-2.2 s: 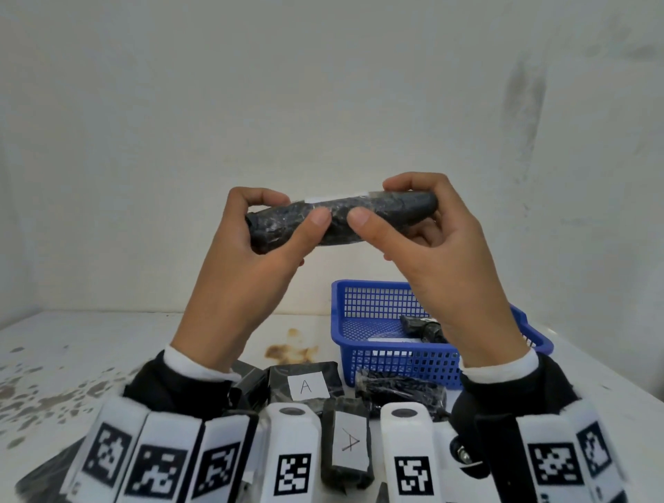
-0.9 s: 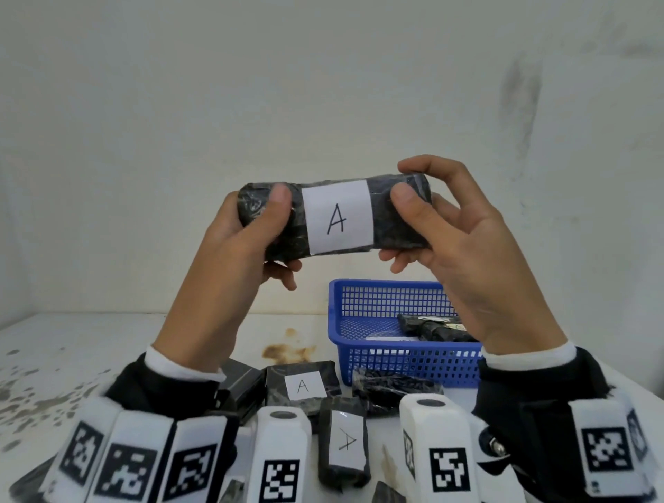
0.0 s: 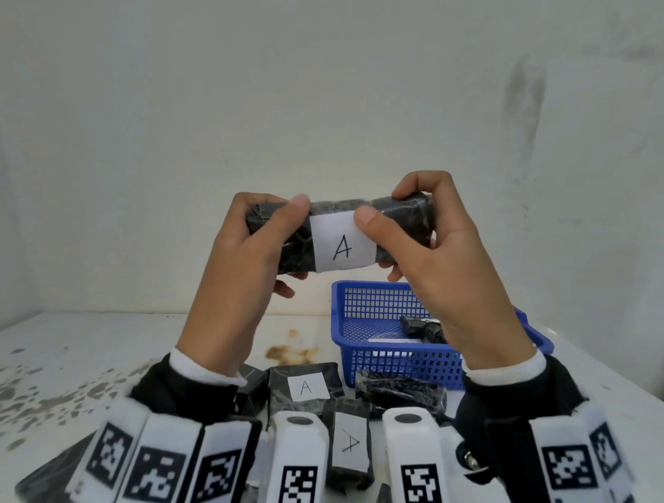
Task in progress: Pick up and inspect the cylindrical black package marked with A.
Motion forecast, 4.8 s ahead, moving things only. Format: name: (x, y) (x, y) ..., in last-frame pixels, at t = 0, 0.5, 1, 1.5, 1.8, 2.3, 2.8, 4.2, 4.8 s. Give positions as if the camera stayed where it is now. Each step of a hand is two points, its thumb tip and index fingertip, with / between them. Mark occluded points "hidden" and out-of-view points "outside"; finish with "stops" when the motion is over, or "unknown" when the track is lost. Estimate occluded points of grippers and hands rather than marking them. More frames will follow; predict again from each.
cylindrical black package marked A: (340, 234) (341, 234) (348, 228) (348, 257) (341, 241) (326, 248) (331, 222) (342, 251) (346, 258)
left hand: (300, 198)/(297, 208) (328, 211)/(297, 212) (334, 223)/(303, 198) (361, 253)/(343, 213) (337, 218)/(344, 202) (318, 230)/(319, 229) (318, 235)/(308, 196) (330, 223)/(327, 197) (328, 218)/(332, 209)
right hand: (363, 212)/(392, 196) (362, 201)/(384, 202) (399, 200)/(383, 218) (364, 214)/(346, 209) (362, 219)/(345, 210) (336, 244)/(331, 231) (335, 251)/(362, 169) (356, 215)/(351, 190) (352, 223)/(347, 202)

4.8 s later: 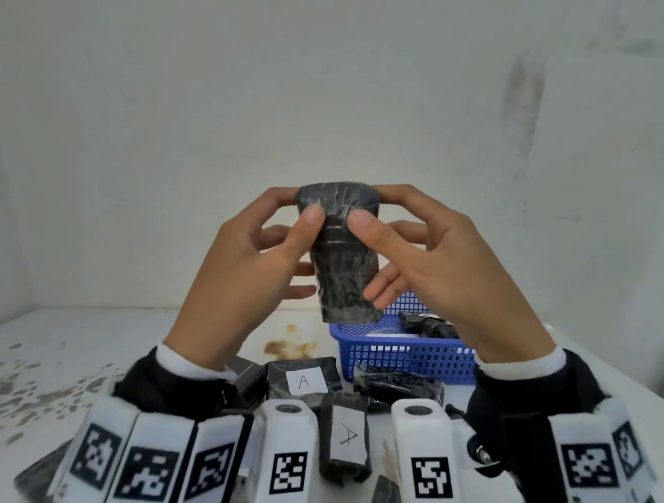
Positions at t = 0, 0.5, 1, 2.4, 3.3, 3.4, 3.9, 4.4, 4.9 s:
cylindrical black package marked A: (343, 251) (340, 236) (330, 230) (345, 251) (339, 241) (339, 242) (304, 255) (322, 220) (331, 213)
left hand: (325, 211)/(329, 202) (328, 213)/(330, 217) (315, 231)/(307, 208) (330, 226)/(330, 192) (337, 205)/(335, 210) (328, 204)/(334, 215) (292, 199)/(283, 171) (300, 220)/(270, 178) (338, 241)/(274, 163)
right hand: (350, 216)/(344, 195) (350, 215)/(343, 213) (332, 250)/(328, 192) (353, 213)/(349, 204) (353, 208)/(344, 211) (350, 211)/(345, 214) (361, 209)/(361, 183) (371, 227)/(375, 183) (357, 243)/(379, 168)

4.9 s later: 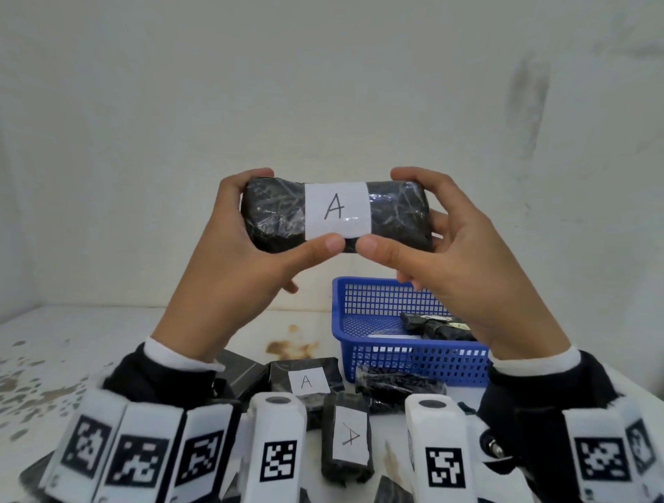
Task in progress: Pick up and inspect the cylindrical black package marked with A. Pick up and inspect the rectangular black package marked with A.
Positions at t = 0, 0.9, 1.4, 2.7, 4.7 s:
cylindrical black package marked A: (337, 215) (343, 220) (337, 226) (345, 223) (274, 304)
left hand: (345, 242)/(281, 164) (286, 187)/(296, 198) (320, 197)/(292, 197) (319, 239)/(277, 175) (121, 343)/(128, 355)
right hand: (364, 245)/(385, 170) (403, 190)/(393, 165) (375, 201)/(379, 188) (391, 236)/(400, 186) (300, 300)/(308, 302)

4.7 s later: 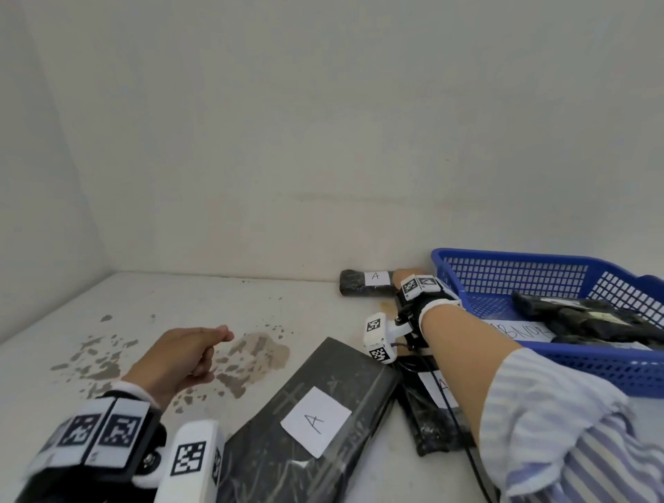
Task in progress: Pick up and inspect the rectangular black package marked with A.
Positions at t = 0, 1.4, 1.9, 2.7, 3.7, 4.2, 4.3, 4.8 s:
cylindrical black package marked A: (371, 282) (392, 288) stops
large rectangular black package marked A: (309, 427) (305, 430) (314, 303) (558, 140) (649, 124) (658, 135) (641, 137) outside
left hand: (223, 332)/(231, 346) (225, 429)/(195, 471) (236, 336)/(235, 344) (456, 154)/(372, 52) outside/(466, 51) outside/(481, 68) outside/(456, 97) outside/(445, 91)
right hand: (398, 278)/(401, 278) (363, 378)/(386, 375) (379, 274)/(399, 269) outside outside outside outside outside

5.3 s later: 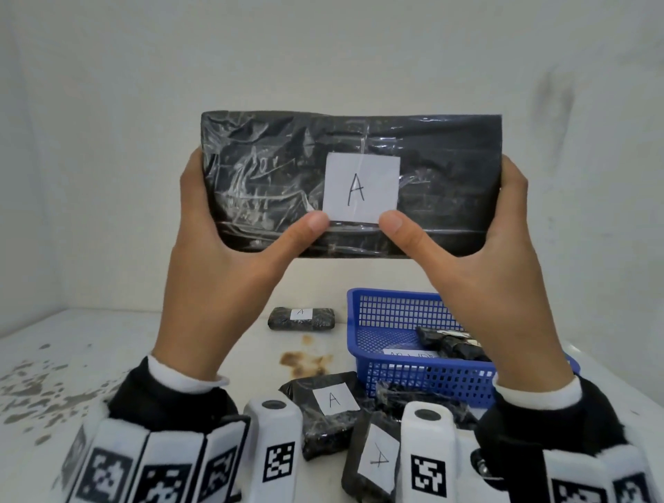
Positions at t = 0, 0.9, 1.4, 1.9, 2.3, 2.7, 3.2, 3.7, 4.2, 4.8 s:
large rectangular black package marked A: (353, 185) (351, 184) (356, 191) (340, 190) (346, 205) (348, 219) (349, 220) (356, 233) (353, 241) (342, 247)
left hand: (330, 217)/(228, 133) (210, 177)/(210, 125) (284, 202)/(227, 138) (323, 228)/(216, 138) (334, 237)/(218, 153) (338, 231)/(234, 165) (270, 192)/(231, 148) (222, 171)/(228, 150) (251, 186)/(224, 170) (323, 226)/(237, 189)
right hand: (395, 218)/(480, 136) (473, 192)/(479, 151) (451, 201)/(479, 151) (403, 224)/(465, 145) (391, 227)/(471, 152) (386, 226)/(467, 143) (428, 199)/(460, 153) (491, 185)/(466, 171) (436, 194)/(445, 178) (380, 225)/(450, 169)

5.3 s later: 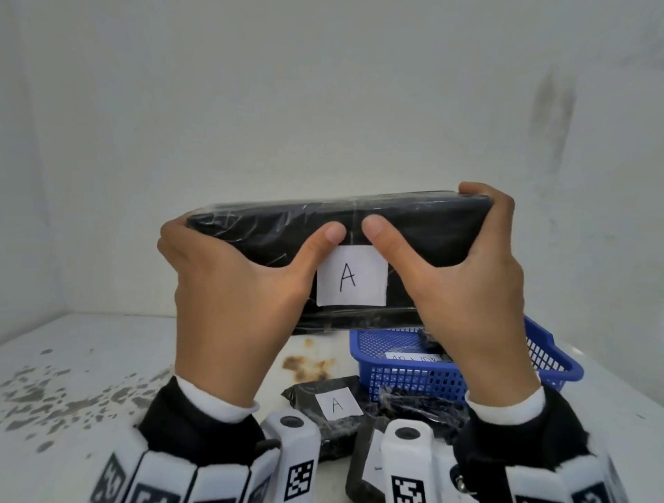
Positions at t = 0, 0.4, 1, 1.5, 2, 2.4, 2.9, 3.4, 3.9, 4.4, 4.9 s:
large rectangular black package marked A: (343, 259) (340, 258) (357, 242) (343, 238) (354, 227) (361, 228) (363, 234) (359, 239) (360, 231) (364, 215) (363, 228)
left hand: (347, 231)/(230, 215) (318, 208)/(223, 209) (237, 183)/(232, 188) (256, 211)/(239, 169) (235, 197)/(243, 179) (310, 232)/(251, 173) (338, 248)/(253, 175) (351, 241)/(247, 196) (296, 208)/(234, 173) (186, 166)/(216, 147) (258, 214)/(281, 199)
right hand: (379, 226)/(455, 175) (410, 208)/(456, 178) (473, 192)/(455, 175) (451, 216)/(431, 203) (458, 199)/(455, 185) (431, 213)/(458, 180) (405, 236)/(465, 174) (383, 243)/(458, 185) (431, 211)/(466, 182) (484, 191)/(490, 153) (481, 196)/(470, 178)

